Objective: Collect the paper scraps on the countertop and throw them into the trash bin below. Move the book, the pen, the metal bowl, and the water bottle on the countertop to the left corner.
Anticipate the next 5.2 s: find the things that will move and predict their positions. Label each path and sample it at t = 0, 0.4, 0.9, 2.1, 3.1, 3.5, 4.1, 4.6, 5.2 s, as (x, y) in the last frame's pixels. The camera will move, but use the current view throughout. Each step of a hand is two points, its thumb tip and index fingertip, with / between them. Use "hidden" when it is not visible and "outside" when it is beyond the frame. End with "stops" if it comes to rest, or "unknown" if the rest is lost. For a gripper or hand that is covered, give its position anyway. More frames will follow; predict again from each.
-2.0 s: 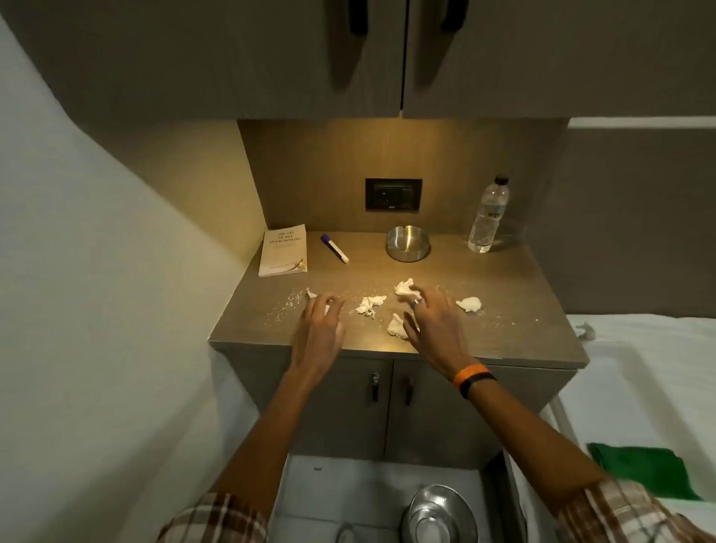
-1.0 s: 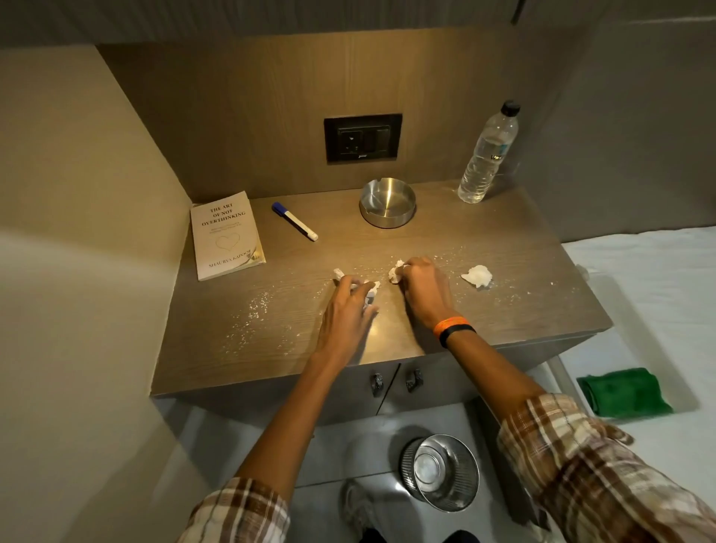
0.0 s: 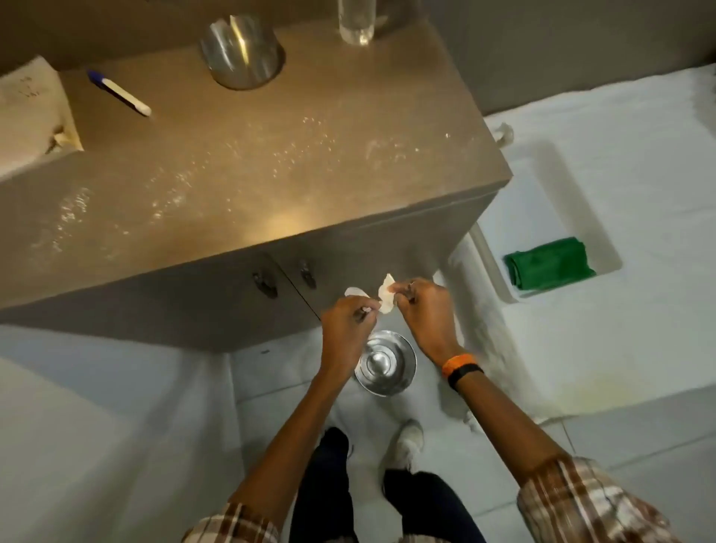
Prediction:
crumpled white paper scraps: (357, 296) (379, 351) hidden hidden hidden hidden hidden hidden hidden
crumpled white paper scraps: (387, 293) (394, 354) hidden hidden hidden hidden hidden hidden hidden
white paperback book: (28, 118) (28, 118) (28, 118) (28, 118) (0, 112) (6, 127) stops
white marker pen with blue cap: (120, 93) (120, 93) (120, 93) (120, 93) (120, 93) (117, 91) (49, 83) outside outside
round metal bowl: (241, 51) (241, 51) (241, 51) (241, 51) (241, 51) (236, 47) (111, 75) (10, 86) (8, 87)
left hand: (374, 311)/(377, 308) (384, 362)/(387, 357) (386, 361)/(377, 339) (279, 131)/(234, 76) outside (136, 102)/(123, 88) (43, 114)/(39, 104) outside (122, 112)/(80, 77)
right hand: (404, 295)/(397, 297) (404, 356)/(399, 354) (403, 358)/(408, 344) (297, 123)/(319, 68) (23, 154)/(28, 138) (208, 94)/(231, 89) (83, 104)/(120, 108) outside/(23, 107) (156, 106)/(190, 64)

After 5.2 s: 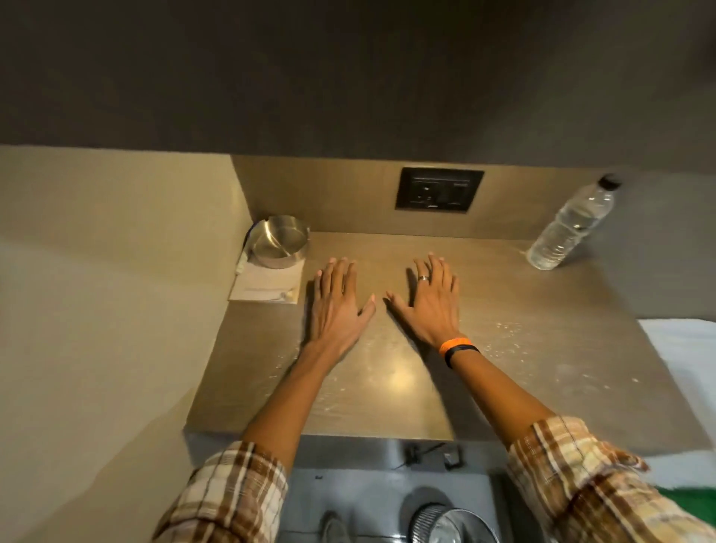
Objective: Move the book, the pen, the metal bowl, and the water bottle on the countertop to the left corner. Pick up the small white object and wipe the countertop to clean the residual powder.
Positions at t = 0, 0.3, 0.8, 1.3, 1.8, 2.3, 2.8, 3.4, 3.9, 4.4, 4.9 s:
clear water bottle with black cap: (572, 224) (572, 224) (568, 218) (394, 229) (334, 203) (331, 212) stops
clear spray bottle with white nozzle: (662, 376) (662, 376) (662, 376) (662, 376) (662, 376) (662, 376) (662, 376) (662, 376) (699, 379) (695, 405) (400, 461)
left hand: (373, 295)/(350, 262) (462, 303)/(438, 267) (458, 301)/(432, 270) (337, 312)/(312, 274) (319, 303)/(295, 272) (365, 297)/(338, 260) (613, 336)/(583, 293) (663, 344)/(628, 301) (661, 348)/(619, 306) (562, 343)/(529, 300) (265, 358)/(256, 329)
right hand: (392, 291)/(420, 264) (514, 277)/(555, 266) (536, 250)/(548, 251) (372, 267)/(393, 258) (316, 239)/(340, 236) (364, 272)/(392, 248) (603, 322)/(634, 297) (666, 373)/(686, 362) outside/(696, 359) (701, 325)/(664, 343) (357, 370)/(362, 404)

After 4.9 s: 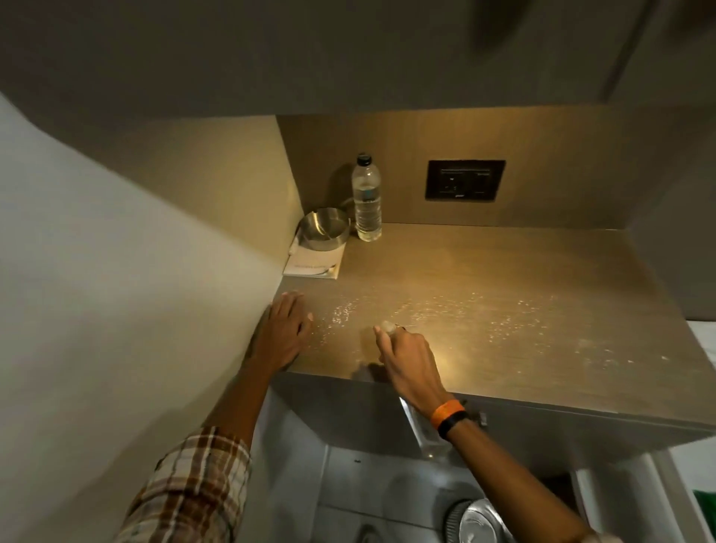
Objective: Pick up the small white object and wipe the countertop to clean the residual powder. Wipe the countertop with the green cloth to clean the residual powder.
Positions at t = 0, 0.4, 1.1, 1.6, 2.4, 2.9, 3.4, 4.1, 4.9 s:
clear spray bottle with white nozzle: (414, 397) (444, 309) (609, 324) outside (688, 374) (694, 370) stops
folded green cloth: (707, 509) (707, 509) (707, 509) (707, 509) (707, 509) (707, 509) outside outside (655, 355)
left hand: (308, 315)/(302, 293) (353, 300)/(350, 274) (490, 294)/(475, 268) (615, 314)/(593, 284) (677, 326)/(649, 289) outside outside outside (563, 292)/(549, 271)
right hand: (380, 319)/(383, 348) (438, 248)/(436, 274) (612, 250)/(601, 282) outside (704, 354)/(699, 354) outside outside outside (624, 340)/(677, 337)

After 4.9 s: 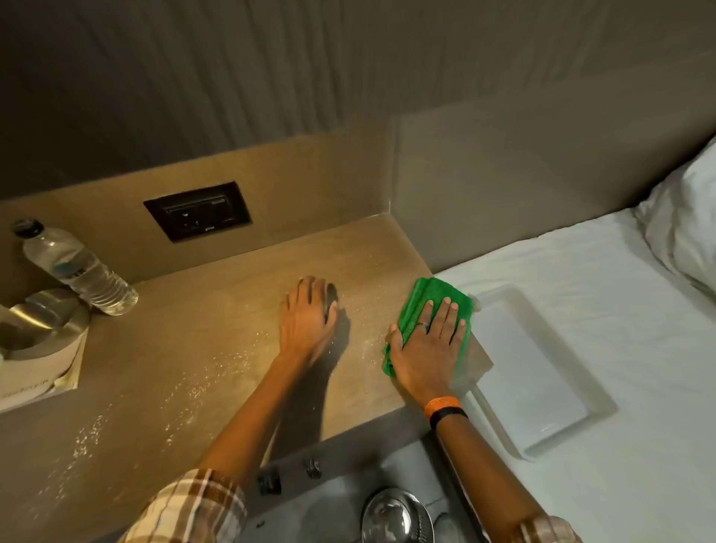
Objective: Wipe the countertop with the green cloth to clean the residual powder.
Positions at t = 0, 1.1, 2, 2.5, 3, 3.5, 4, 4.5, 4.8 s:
folded green cloth: (428, 325) (356, 345) (279, 331) (287, 395) (247, 393) (183, 337) (120, 388) (108, 440) (60, 477)
left hand: (335, 303)/(321, 283) (309, 285)/(292, 265) (301, 311)/(264, 299) (306, 384)/(281, 346) (130, 404)/(114, 369) (23, 435)/(13, 402) (22, 433)/(12, 399) (156, 390)/(150, 354) (110, 417)/(95, 387)
right hand: (396, 328)/(434, 306) (326, 365)/(338, 317) (377, 340)/(404, 302) (385, 336)/(406, 302) (230, 385)/(243, 347) (181, 345)/(186, 314) (107, 385)/(135, 345) (172, 416)/(169, 390) (105, 486)/(110, 449)

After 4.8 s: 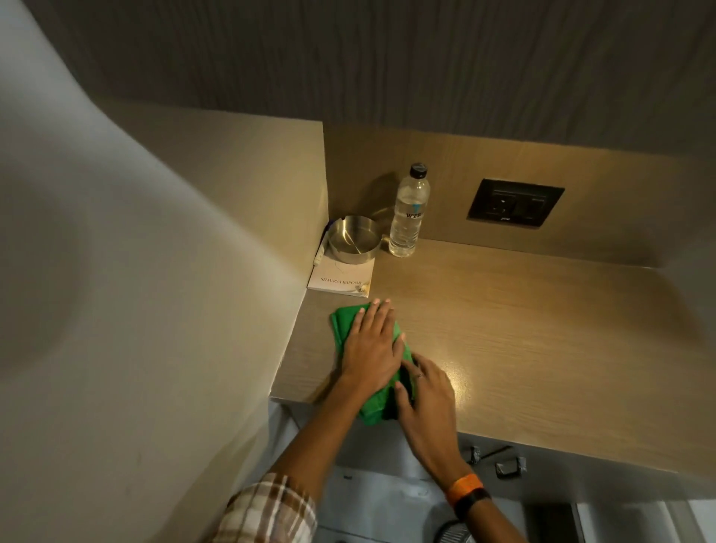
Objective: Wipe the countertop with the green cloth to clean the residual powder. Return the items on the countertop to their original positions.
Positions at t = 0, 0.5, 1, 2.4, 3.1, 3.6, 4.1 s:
folded green cloth: (371, 359) (332, 369) (447, 406) outside outside outside outside
left hand: (402, 334)/(390, 306) (340, 350)/(311, 326) (396, 403)/(392, 391) outside outside outside outside
right hand: (399, 384)/(403, 358) (372, 375)/(364, 356) (483, 389)/(469, 375) outside outside outside outside

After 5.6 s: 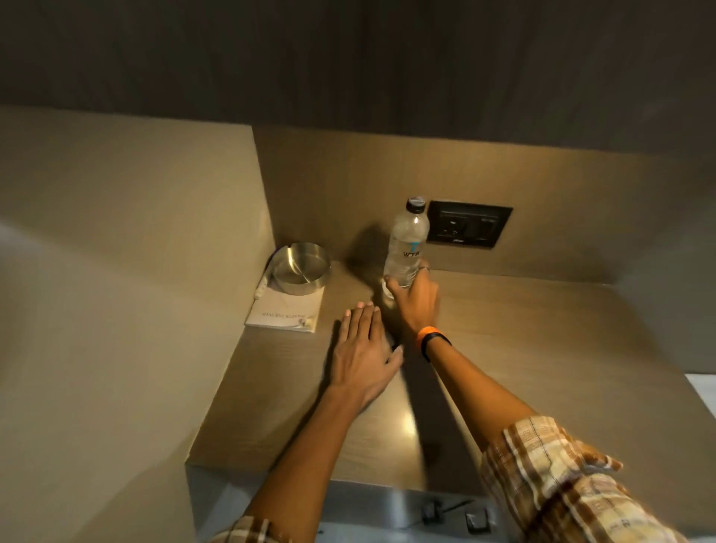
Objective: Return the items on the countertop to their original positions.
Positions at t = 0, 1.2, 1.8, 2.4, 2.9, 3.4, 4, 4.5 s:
white marker pen with blue cap: (264, 282) (264, 282) (264, 282) (264, 282) (264, 282) (264, 282) (265, 269) (356, 283)
round metal bowl: (301, 268) (301, 268) (301, 268) (378, 281) (476, 292) stops
clear water bottle with black cap: (405, 246) (627, 273) (609, 279) stops
left hand: (401, 343)/(375, 303) (539, 380)/(498, 337) (350, 364)/(326, 324) (367, 355)/(343, 317) (439, 361)/(413, 322) (376, 357)/(347, 315) (293, 354)/(266, 322) (338, 353)/(313, 310)
right hand: (388, 277)/(409, 268) (585, 321)/(617, 310) (341, 308)/(353, 289) (365, 304)/(387, 310) (461, 315)/(482, 318) (394, 321)/(403, 308) (263, 293)/(265, 286) (356, 305)/(356, 299)

